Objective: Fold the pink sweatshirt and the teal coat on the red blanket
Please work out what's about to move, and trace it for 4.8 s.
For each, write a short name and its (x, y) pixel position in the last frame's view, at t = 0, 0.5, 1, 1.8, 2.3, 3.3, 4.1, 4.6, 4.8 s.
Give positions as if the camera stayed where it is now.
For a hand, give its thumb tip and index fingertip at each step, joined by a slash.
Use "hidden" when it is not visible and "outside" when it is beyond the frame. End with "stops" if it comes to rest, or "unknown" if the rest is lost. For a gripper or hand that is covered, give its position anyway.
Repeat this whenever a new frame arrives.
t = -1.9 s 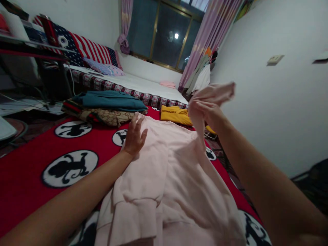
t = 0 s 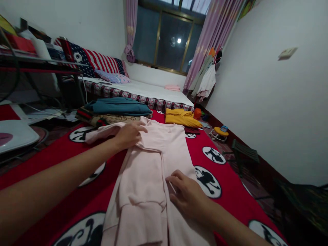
pink sweatshirt: (158, 174) (160, 167) (161, 172) (159, 181) (158, 181) (161, 181) (156, 178) stops
left hand: (137, 133)/(147, 133) (168, 151)/(168, 141) (168, 152)/(168, 142) (168, 158)/(167, 145) (146, 206)/(164, 194) (151, 148)/(154, 147) (157, 144)/(161, 141) (161, 159)/(174, 149) (168, 165)/(178, 159)
right hand: (174, 196)/(165, 183) (177, 139)/(176, 134) (171, 132)/(173, 128) (172, 166)/(171, 160) (173, 145)/(177, 141) (174, 136)/(174, 132) (177, 125)/(176, 124) (175, 152)/(174, 145) (185, 201)/(181, 174)

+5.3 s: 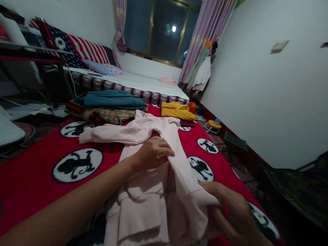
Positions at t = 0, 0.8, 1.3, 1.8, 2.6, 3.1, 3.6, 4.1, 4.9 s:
pink sweatshirt: (160, 171) (158, 161) (158, 157) (157, 161) (153, 163) (156, 172) (155, 164) (156, 163) (157, 167)
left hand: (168, 156)/(174, 158) (166, 149)/(169, 149) (172, 155)/(169, 154) (171, 154)/(168, 154) (106, 128)/(93, 128) (176, 147)/(172, 145) (164, 148)/(160, 136) (164, 150)/(162, 136) (160, 140)/(160, 134)
right hand: (210, 205)/(195, 190) (177, 145)/(180, 147) (184, 130)/(184, 133) (162, 133)/(163, 126) (162, 133)/(160, 135) (182, 126)/(172, 129) (168, 134)/(168, 130) (161, 133)/(161, 128) (167, 153)/(167, 143)

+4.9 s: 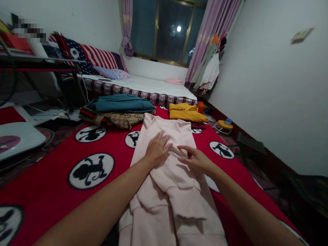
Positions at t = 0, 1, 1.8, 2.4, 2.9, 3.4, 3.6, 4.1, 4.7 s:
pink sweatshirt: (168, 172) (168, 171) (167, 170) (168, 165) (165, 164) (163, 159) (164, 159) (163, 165) (169, 180)
left hand: (170, 144)/(170, 137) (181, 149)/(181, 140) (177, 139)/(177, 139) (178, 157)/(179, 146) (155, 131)/(159, 127) (150, 118)/(152, 115) (152, 117)/(153, 117) (162, 137)/(165, 129) (139, 175)/(151, 157)
right hand: (178, 158)/(177, 147) (184, 180)/(179, 167) (185, 196)/(177, 194) (172, 132)/(177, 126) (165, 132)/(169, 128) (165, 132)/(168, 128) (165, 132)/(168, 128) (165, 132)/(168, 128) (181, 174)/(171, 162)

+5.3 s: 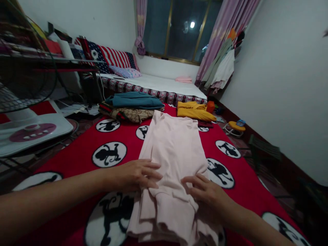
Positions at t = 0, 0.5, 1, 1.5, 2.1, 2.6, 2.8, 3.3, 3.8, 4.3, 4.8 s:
pink sweatshirt: (173, 167) (186, 137) (175, 130) (174, 150) (175, 144) (173, 147) stops
left hand: (145, 188)/(159, 191) (163, 119)/(163, 124) (157, 128)/(153, 122) (148, 148)/(149, 144) (153, 120)/(153, 116) (176, 131)/(173, 125) (173, 129)/(168, 123) (168, 124)/(163, 122) (157, 120)/(156, 117) (164, 122)/(166, 119) (167, 122)/(166, 117)
right hand: (194, 201)/(186, 197) (203, 128)/(201, 129) (194, 137)/(197, 131) (203, 160)/(199, 159) (198, 125)/(198, 119) (175, 130)/(176, 124) (179, 128)/(181, 125) (184, 127)/(184, 125) (191, 128)/(190, 124) (182, 125)/(181, 120) (176, 128)/(178, 123)

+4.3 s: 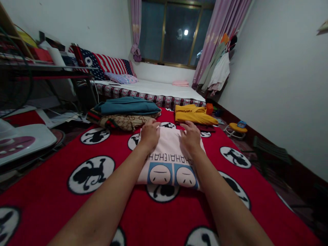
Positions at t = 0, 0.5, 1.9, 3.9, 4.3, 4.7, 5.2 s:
pink sweatshirt: (171, 156) (172, 157) (186, 96) (183, 124) (174, 113) (194, 104) (195, 112)
left hand: (160, 129)/(162, 125) (164, 129)/(162, 123) (147, 101)/(145, 91) (172, 139)/(179, 133) (156, 135)/(158, 129) (160, 137)/(162, 132) (162, 138)/(165, 136)
right hand: (181, 131)/(180, 126) (174, 135)/(176, 128) (217, 109)/(216, 102) (185, 132)/(185, 132) (188, 117)/(184, 115) (204, 107)/(200, 96) (181, 123)/(182, 115)

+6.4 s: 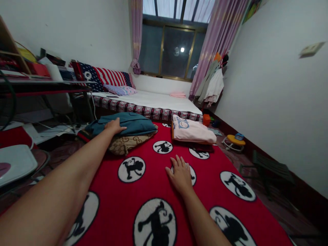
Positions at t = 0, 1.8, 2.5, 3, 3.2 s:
teal coat: (126, 124) (156, 211) (153, 202) (160, 214) (161, 218)
left hand: (126, 127)/(119, 123) (137, 177)/(141, 166) (101, 150)/(101, 147) (110, 181)/(118, 172) (128, 209)/(144, 203)
right hand: (167, 167)/(171, 158) (232, 154)/(234, 149) outside (251, 186)/(255, 178) (265, 202)/(281, 184)

